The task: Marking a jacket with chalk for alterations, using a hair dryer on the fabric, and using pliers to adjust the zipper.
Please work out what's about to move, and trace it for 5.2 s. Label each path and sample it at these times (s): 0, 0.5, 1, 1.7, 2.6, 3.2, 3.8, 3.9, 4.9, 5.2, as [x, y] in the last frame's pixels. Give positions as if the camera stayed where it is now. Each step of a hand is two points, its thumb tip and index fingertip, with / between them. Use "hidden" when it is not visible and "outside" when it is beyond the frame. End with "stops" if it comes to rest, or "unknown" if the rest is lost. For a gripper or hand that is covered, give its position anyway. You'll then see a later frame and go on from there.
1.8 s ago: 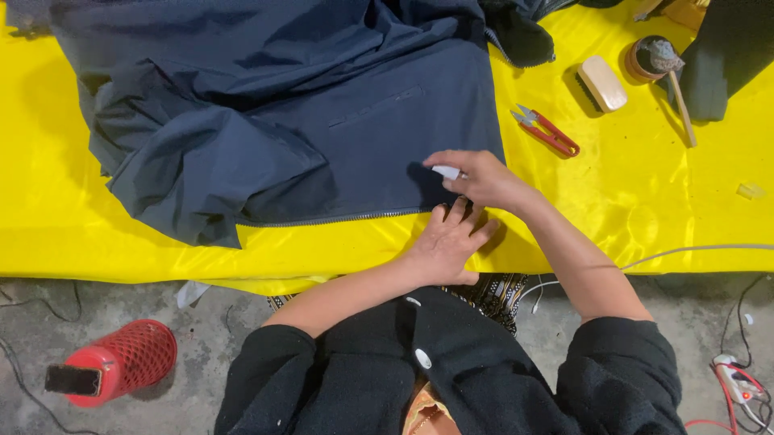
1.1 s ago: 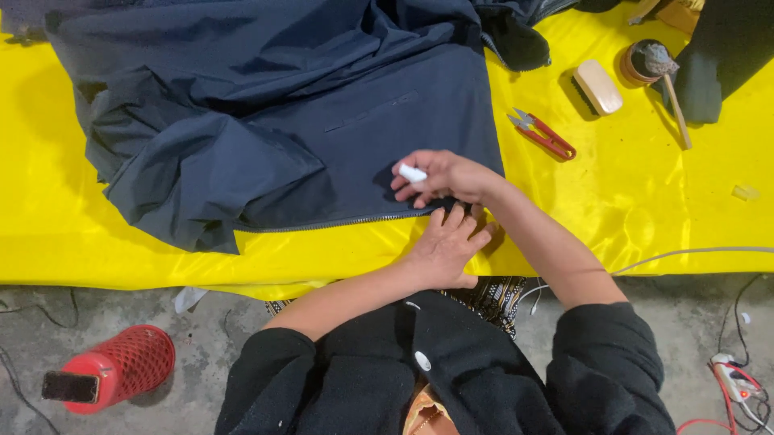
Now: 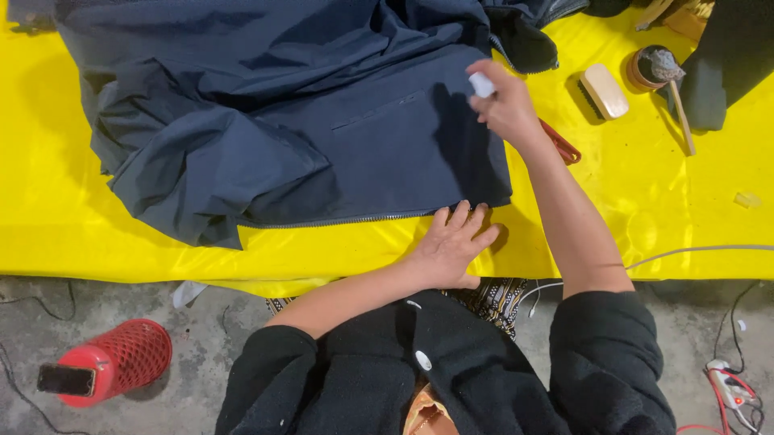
navy blue jacket: [293, 118] [293, 114] [294, 115] [292, 116] [294, 116] [296, 119] [291, 109] [280, 111] [269, 107] [267, 122]
small spray bottle with white top: [484, 86] [491, 44] [468, 71] [477, 119] [576, 60] stops
left hand: [480, 279]/[497, 226] [480, 279]/[500, 225] [482, 278]/[498, 226] [481, 283]/[493, 229] [442, 262]/[434, 216] [382, 229]/[361, 188] [412, 258]/[404, 209] [422, 268]/[415, 211] [413, 314]/[436, 264] [412, 289]/[438, 259]
right hand: [470, 96]/[464, 73] [481, 48]/[489, 27] [457, 85]/[459, 58] [469, 134]/[470, 94] [430, 157]/[427, 120] [414, 210]/[404, 183] [662, 54]/[673, 42] [699, 62]/[710, 50] outside outside

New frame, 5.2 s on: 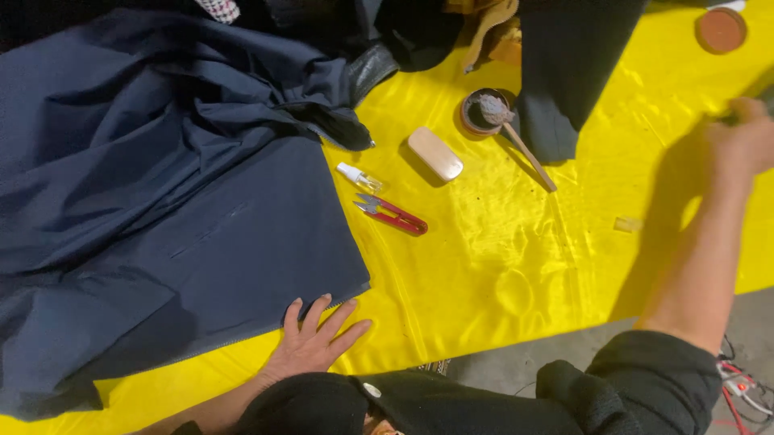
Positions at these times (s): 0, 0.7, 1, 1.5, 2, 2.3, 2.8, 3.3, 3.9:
navy blue jacket: [157, 208] [141, 204] [140, 184] [154, 177] [180, 170] [188, 168] stops
black and gold hair dryer: hidden [655, 69] [663, 102] [658, 102] [651, 102] [583, 92] [545, 68] [527, 58] [481, 71]
left hand: [344, 350]/[363, 318] [354, 365]/[360, 301] [353, 358]/[367, 296] [372, 335]/[391, 280] [379, 210]/[369, 168] [395, 217]/[388, 176] [376, 189]/[375, 151] [413, 244]/[417, 199] [336, 191]/[303, 147]
right hand: [713, 117]/[732, 100] [660, 112]/[710, 87] [671, 147]/[704, 148] unknown

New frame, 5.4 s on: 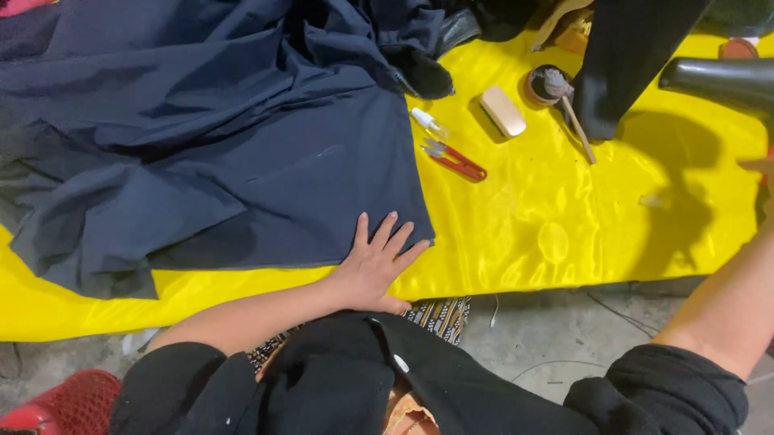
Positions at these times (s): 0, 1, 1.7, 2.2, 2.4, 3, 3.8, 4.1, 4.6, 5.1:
navy blue jacket: [218, 147] [201, 161] [223, 173] [220, 161] [214, 158] [233, 148] [260, 147] [249, 144] [235, 159] [244, 157]
small spray bottle with white top: [428, 123] [428, 123] [445, 142] [452, 165] stops
left hand: [410, 305]/[426, 243] [407, 308]/[425, 250] [138, 265]/[98, 215] outside outside/[25, 265] outside [168, 191]/[133, 200] [129, 214]/[87, 211] [128, 256]/[87, 236] [265, 152]/[266, 119]

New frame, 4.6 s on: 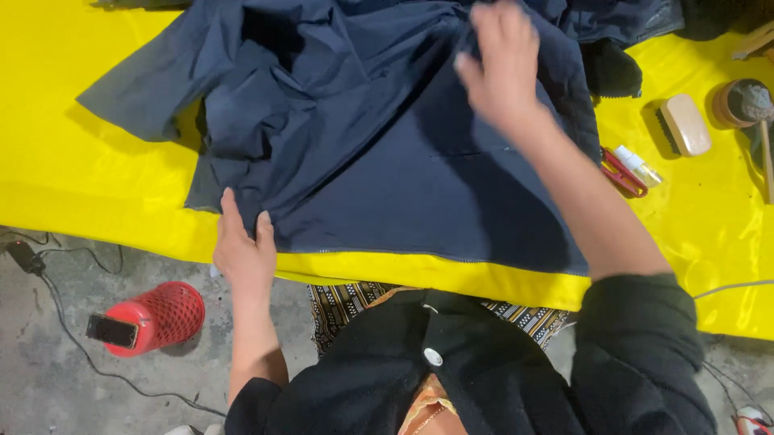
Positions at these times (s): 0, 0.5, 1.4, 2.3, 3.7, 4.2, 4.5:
navy blue jacket: [369, 130] [376, 129] [379, 131] [382, 133] [381, 144] [380, 144] [386, 140]
wooden-handled chalk dauber: [764, 140] [764, 140] [764, 140] [764, 140] [491, 217] [553, 186] [520, 251]
left hand: [258, 214]/[227, 190] [394, 125]/[400, 90] [401, 134]/[378, 79] [391, 186]/[367, 126] [426, 231]/[416, 164] [428, 237]/[414, 165] [425, 246]/[422, 170]
right hand: [461, 62]/[474, 17] [443, 236]/[429, 218] [482, 93]/[495, 53] [568, 168]/[574, 149] [459, 208]/[432, 188] [522, 153]/[511, 134] [495, 233]/[475, 213]

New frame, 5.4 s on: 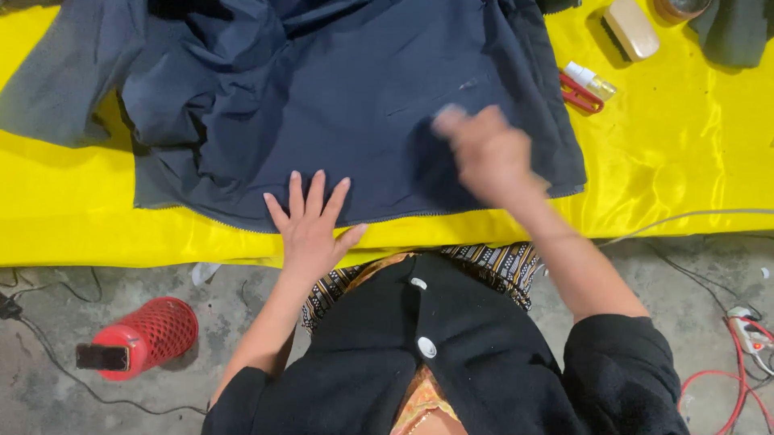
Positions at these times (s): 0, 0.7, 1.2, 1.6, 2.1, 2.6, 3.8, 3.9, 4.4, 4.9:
wooden-handled chalk dauber: [493, 151] [529, 218] [570, 206] [542, 152] [446, 133] [430, 182] [479, 169] [477, 151] [481, 104] [523, 127]
right hand: [462, 138]/[445, 121] [497, 204]/[468, 188] [537, 182]/[519, 161] [513, 135]/[499, 111] [411, 130]/[390, 122] [399, 193]/[376, 192] [443, 170]/[425, 164] [441, 150]/[428, 146] [454, 87]/[437, 70] [506, 104]/[489, 89]

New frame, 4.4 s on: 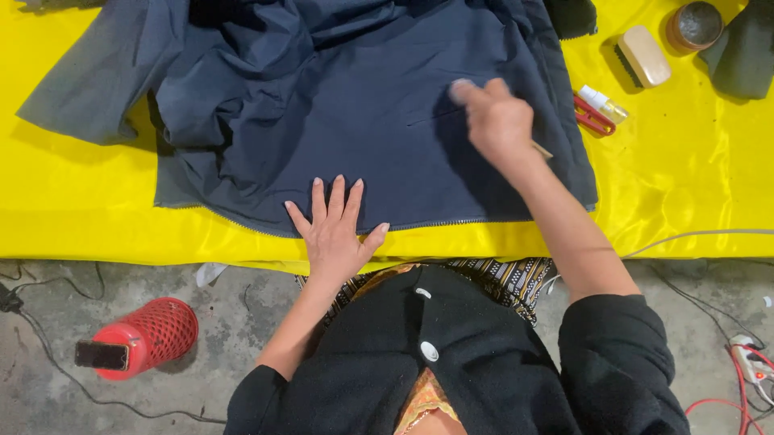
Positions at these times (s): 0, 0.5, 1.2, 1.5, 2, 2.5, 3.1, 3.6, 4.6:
wooden-handled chalk dauber: [502, 122] [541, 145] [456, 140] [435, 161] [439, 156] [479, 220] [565, 218] [517, 163] [439, 180]
left hand: [385, 220]/[359, 181] [386, 221]/[358, 182] [379, 215]/[358, 183] [378, 216]/[355, 183] [379, 217]/[343, 183] stops
right hand: [473, 105]/[458, 87] [522, 124]/[507, 108] [424, 130]/[400, 121] [399, 156]/[382, 151] [406, 147]/[382, 139] [448, 219]/[423, 210] [532, 197]/[520, 183] [482, 147]/[470, 134] [406, 180]/[385, 176]

